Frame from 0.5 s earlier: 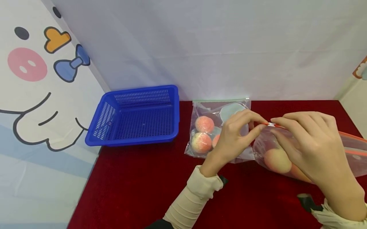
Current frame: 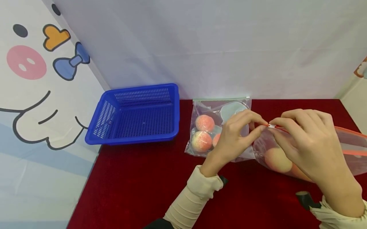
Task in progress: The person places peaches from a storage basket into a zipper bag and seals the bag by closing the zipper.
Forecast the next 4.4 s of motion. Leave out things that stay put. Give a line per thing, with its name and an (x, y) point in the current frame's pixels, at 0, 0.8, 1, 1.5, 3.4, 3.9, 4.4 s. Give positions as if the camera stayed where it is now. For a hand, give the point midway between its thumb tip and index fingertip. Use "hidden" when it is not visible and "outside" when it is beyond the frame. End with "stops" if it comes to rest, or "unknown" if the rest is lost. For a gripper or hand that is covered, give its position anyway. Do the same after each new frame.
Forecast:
clear red-zipper bag containing two peaches: (308, 150) (310, 151) (309, 151) (310, 153) (310, 153) (309, 149) (308, 137)
left hand: (259, 126) (257, 127) (256, 127) (253, 127) (242, 122) (242, 113) (247, 97)
right hand: (266, 126) (274, 126) (278, 126) (290, 129) unknown

